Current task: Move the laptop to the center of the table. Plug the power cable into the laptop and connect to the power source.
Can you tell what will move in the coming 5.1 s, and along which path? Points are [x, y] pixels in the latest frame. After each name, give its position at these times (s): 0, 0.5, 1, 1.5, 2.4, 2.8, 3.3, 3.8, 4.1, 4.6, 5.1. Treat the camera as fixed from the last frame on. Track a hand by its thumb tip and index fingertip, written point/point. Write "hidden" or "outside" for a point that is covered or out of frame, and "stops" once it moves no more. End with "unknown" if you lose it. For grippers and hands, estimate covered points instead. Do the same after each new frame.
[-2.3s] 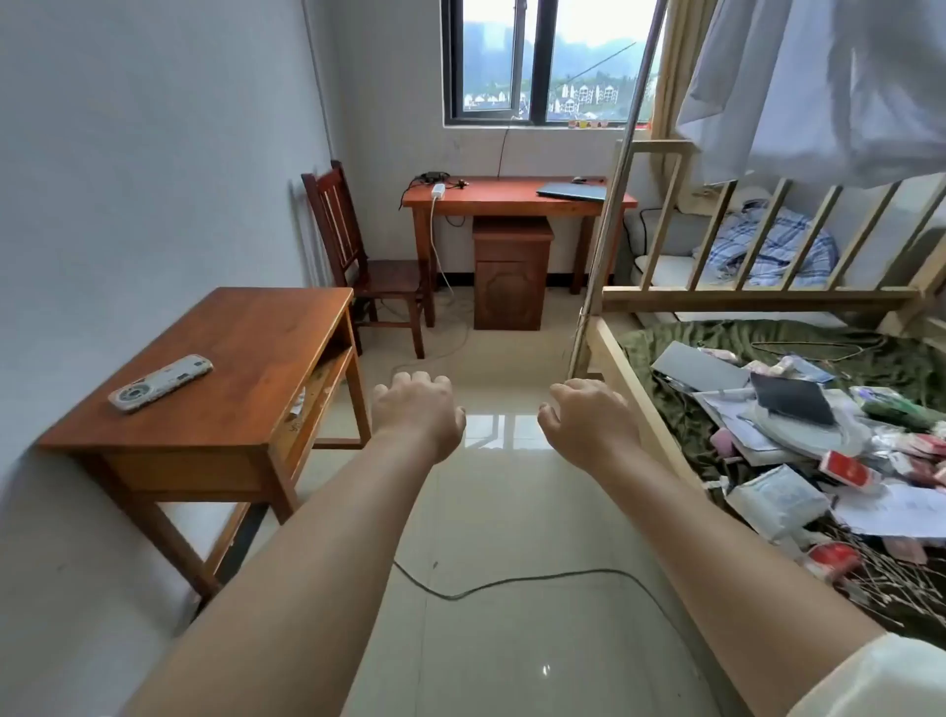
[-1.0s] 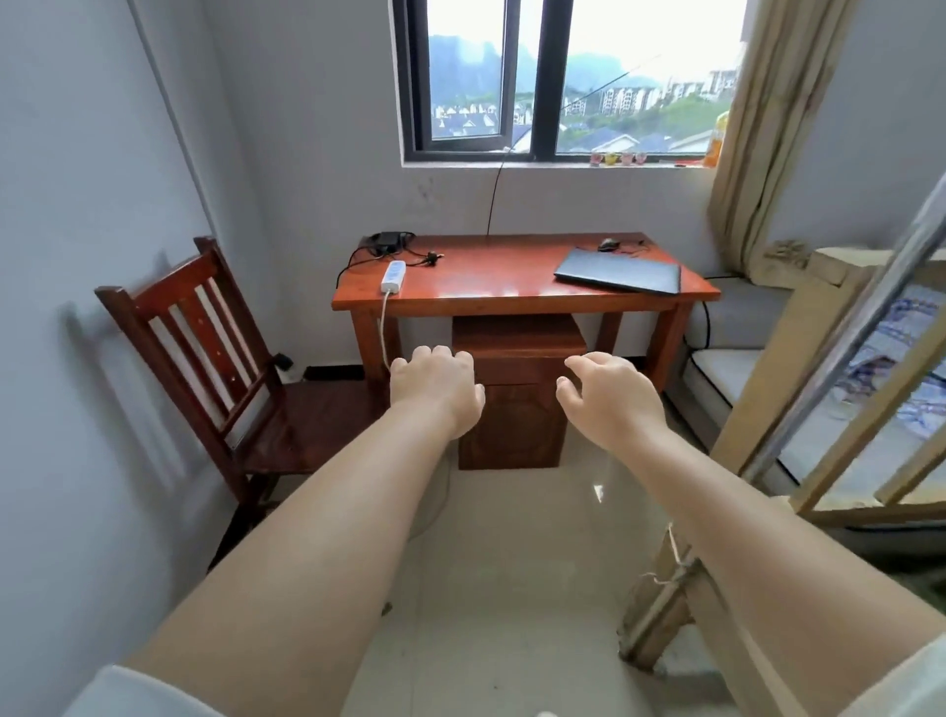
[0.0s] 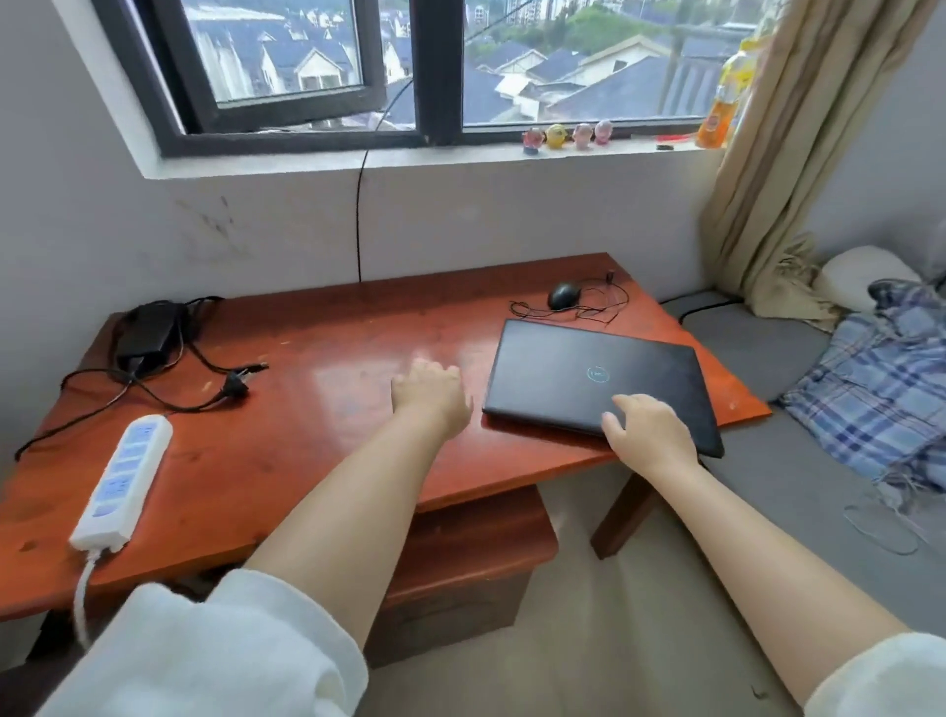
black Dell laptop: [597, 378] [597, 378] [593, 385] [584, 385] [423, 392] [421, 384] stops
black power adapter with cable: [151, 337] [151, 337] [151, 337] [151, 337] [151, 337] [151, 337] [151, 337] [151, 337] [151, 337] [147, 330] [138, 318]
left hand: [463, 386]/[445, 372] [527, 356]/[505, 348] [526, 362]/[494, 360] [517, 365]/[488, 366] [348, 393]/[316, 406] [338, 397]/[295, 400] [326, 411]/[304, 425] [252, 417]/[236, 420] [204, 379]/[203, 378] [228, 368]/[235, 368] [273, 354]/[276, 362]
right hand: [611, 411]/[617, 407] [665, 365]/[675, 364] [650, 365]/[681, 361] [638, 360]/[673, 354] [471, 353]/[499, 339] [434, 372]/[446, 354] [409, 441]/[400, 397] [366, 397]/[373, 390] [318, 377]/[330, 362] stops

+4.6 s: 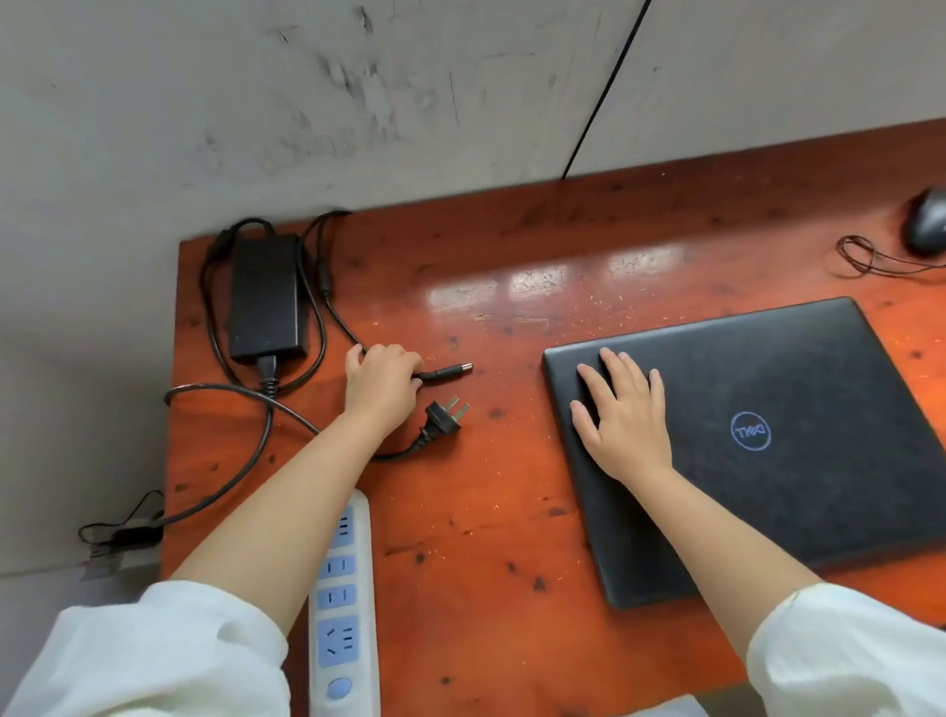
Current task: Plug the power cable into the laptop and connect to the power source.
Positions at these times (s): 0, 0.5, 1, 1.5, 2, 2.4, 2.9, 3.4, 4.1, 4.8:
black power adapter with cable: [269, 299] [264, 297] [264, 308] [265, 307] [266, 301] [266, 300] [271, 299] [274, 297] [274, 301] [271, 320]
left hand: [414, 372]/[416, 363] [496, 364]/[490, 366] [486, 396]/[483, 399] [503, 373]/[508, 366] [503, 384]/[512, 380] [501, 381]/[506, 379] [511, 378]/[513, 376] [515, 379]/[514, 373] [491, 377]/[484, 345] [391, 490]/[376, 455]

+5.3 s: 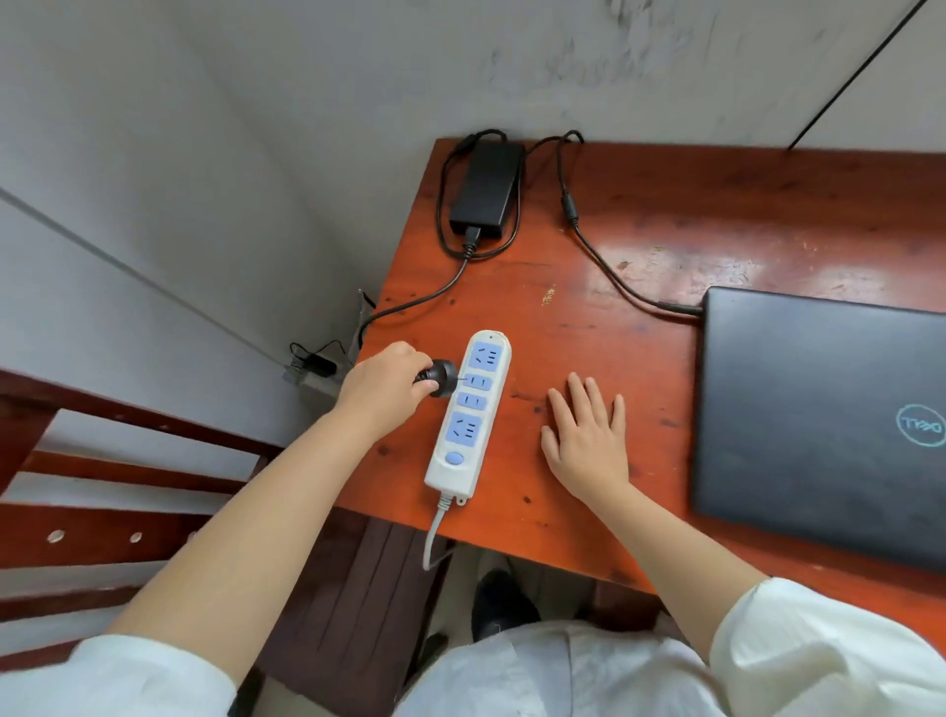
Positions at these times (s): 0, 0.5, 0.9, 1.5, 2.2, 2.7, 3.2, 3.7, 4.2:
black power adapter with cable: [488, 189] [474, 186] [476, 185] [481, 182] [480, 183] [484, 181] [488, 184] [487, 185] [899, 159]
left hand: [431, 372]/[427, 361] [463, 336]/[469, 324] [473, 328]/[476, 325] [472, 342]/[473, 336] [460, 337]/[475, 332] [473, 348]/[477, 350] [475, 352]/[469, 353] [483, 340]/[469, 337] [501, 345]/[487, 326]
right hand: [544, 424]/[552, 387] [545, 425]/[556, 393] [546, 427]/[555, 394] [544, 428]/[554, 391] [544, 434]/[555, 402] [545, 442]/[556, 403] [543, 426]/[554, 388] [544, 422]/[555, 384] [572, 427]/[568, 394]

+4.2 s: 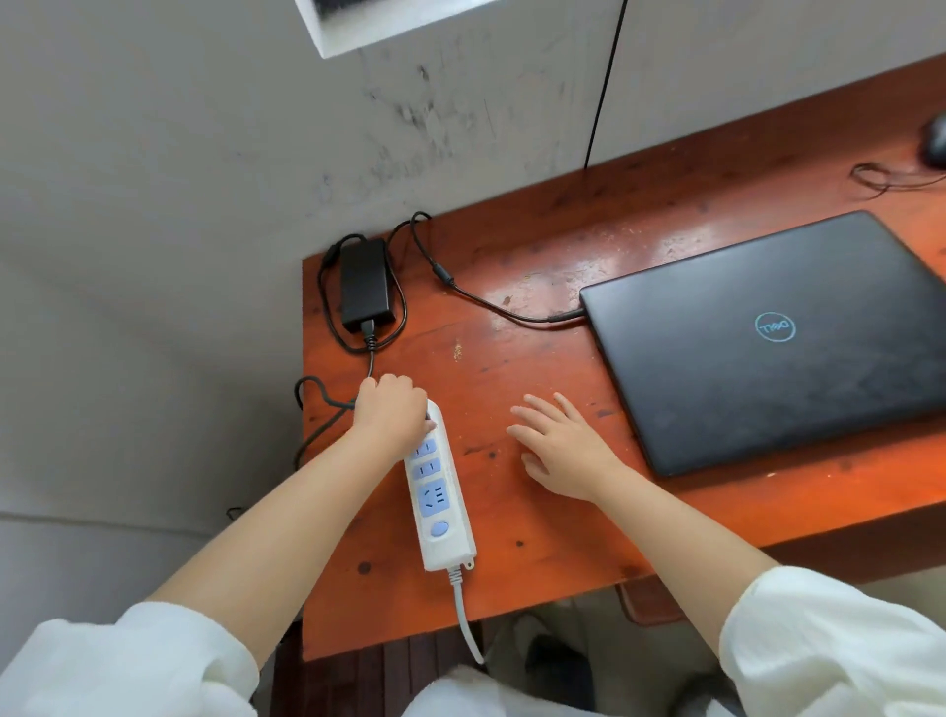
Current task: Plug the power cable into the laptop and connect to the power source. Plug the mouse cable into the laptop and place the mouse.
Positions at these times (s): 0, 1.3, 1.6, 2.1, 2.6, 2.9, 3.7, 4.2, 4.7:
black wired mouse: [934, 142] [934, 142] [934, 142] [909, 155] outside outside outside outside outside
left hand: [431, 411]/[411, 400] outside outside/[928, 185] outside/[887, 217] [934, 251]/[878, 229] [862, 304]/[807, 301] stops
right hand: [525, 455]/[508, 428] outside outside outside outside [930, 245]/[944, 245] [907, 236]/[898, 245] [907, 251]/[919, 240] [908, 260]/[928, 246]

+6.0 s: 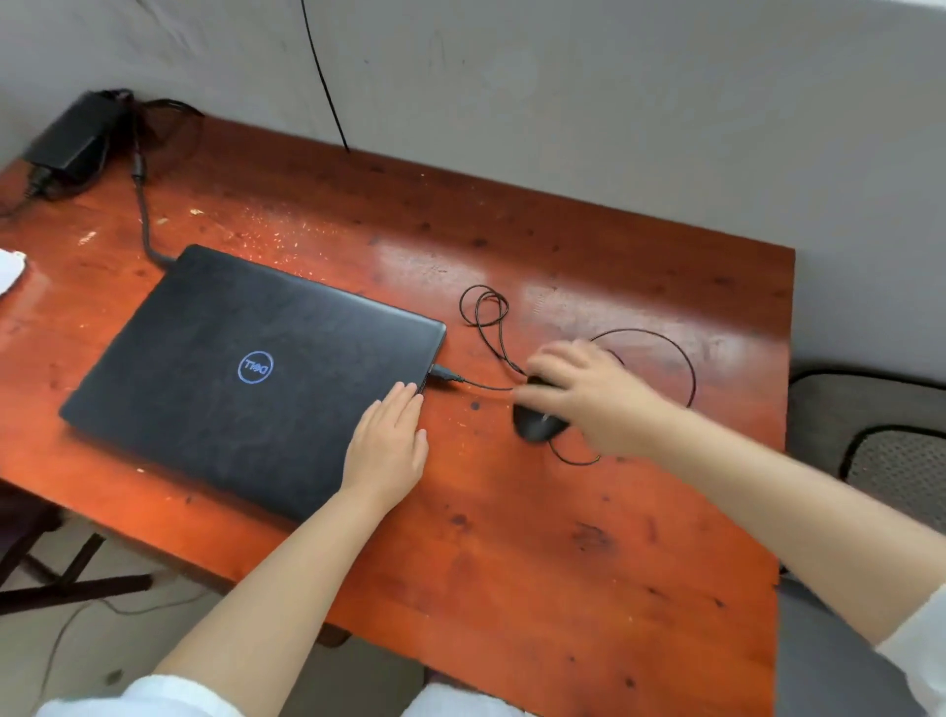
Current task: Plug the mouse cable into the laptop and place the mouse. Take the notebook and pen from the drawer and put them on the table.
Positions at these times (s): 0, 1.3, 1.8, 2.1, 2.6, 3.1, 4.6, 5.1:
black wired mouse: [541, 409] [472, 508] stops
wooden cabinet drawer: hidden [250, 576] [250, 576] [250, 576] [246, 566] [247, 567] [167, 657] [167, 669]
left hand: [420, 426]/[414, 388] [72, 586]/[91, 550] outside/[11, 658] [118, 601]/[126, 567] [180, 540]/[129, 504] [178, 533]/[143, 495] [124, 602]/[106, 572] [132, 615]/[141, 597]
right hand: [582, 414]/[526, 394] [128, 649]/[167, 582] outside [245, 655]/[283, 637] [283, 589]/[341, 608] [299, 599]/[349, 611] [229, 679]/[260, 676] [218, 671]/[233, 657]

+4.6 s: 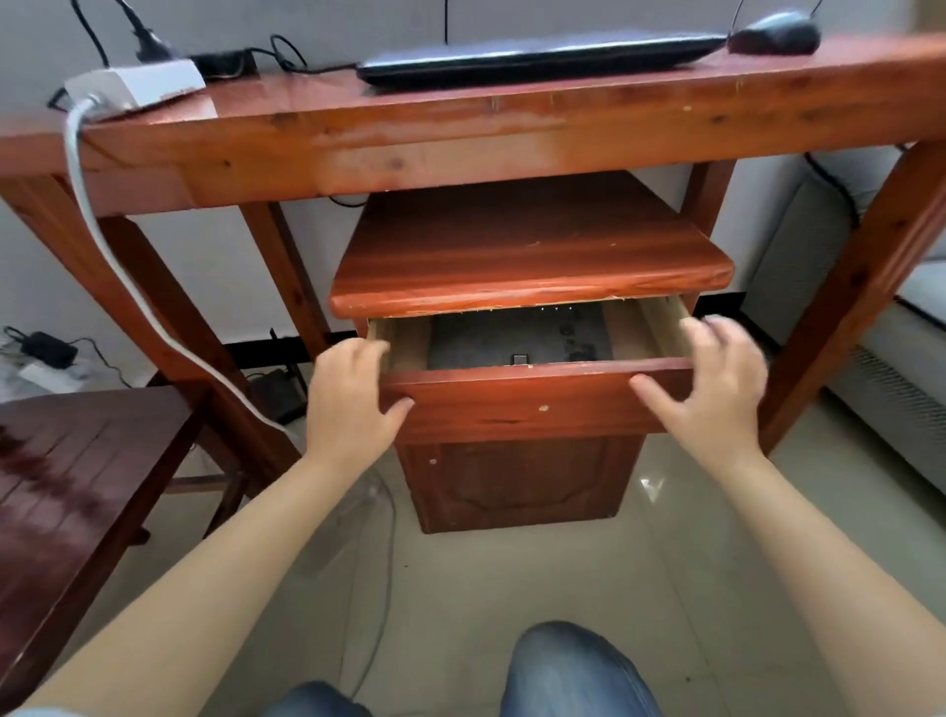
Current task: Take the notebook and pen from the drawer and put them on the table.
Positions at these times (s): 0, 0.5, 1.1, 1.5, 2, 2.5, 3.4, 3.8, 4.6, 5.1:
wooden cabinet drawer: [538, 381] [546, 398] [552, 379] [543, 405] [535, 405] stops
gray ring-bound notebook: [519, 339] [519, 339] [519, 339] [519, 339] [519, 339] [525, 378] [538, 384] [545, 388] [478, 265] [451, 261]
pen with black grip: hidden hidden hidden hidden [518, 453] [561, 377] [656, 348] [683, 353] [590, 434] [555, 483]
left hand: [411, 400]/[383, 348] [437, 399]/[439, 374] [440, 369]/[440, 361] [452, 464]/[448, 443] [466, 485]/[456, 468] [464, 428]/[438, 402] [468, 424]/[483, 369] [474, 417]/[477, 397] [411, 282]/[416, 274] [409, 282]/[413, 267]
right hand: [632, 376]/[675, 331] [599, 404]/[605, 381] [605, 358]/[608, 339] [619, 478]/[631, 452] [554, 441]/[558, 445] [616, 366]/[593, 392] [596, 413]/[637, 414] [662, 379]/[666, 422] [596, 458]/[622, 489] [570, 489]/[584, 498]

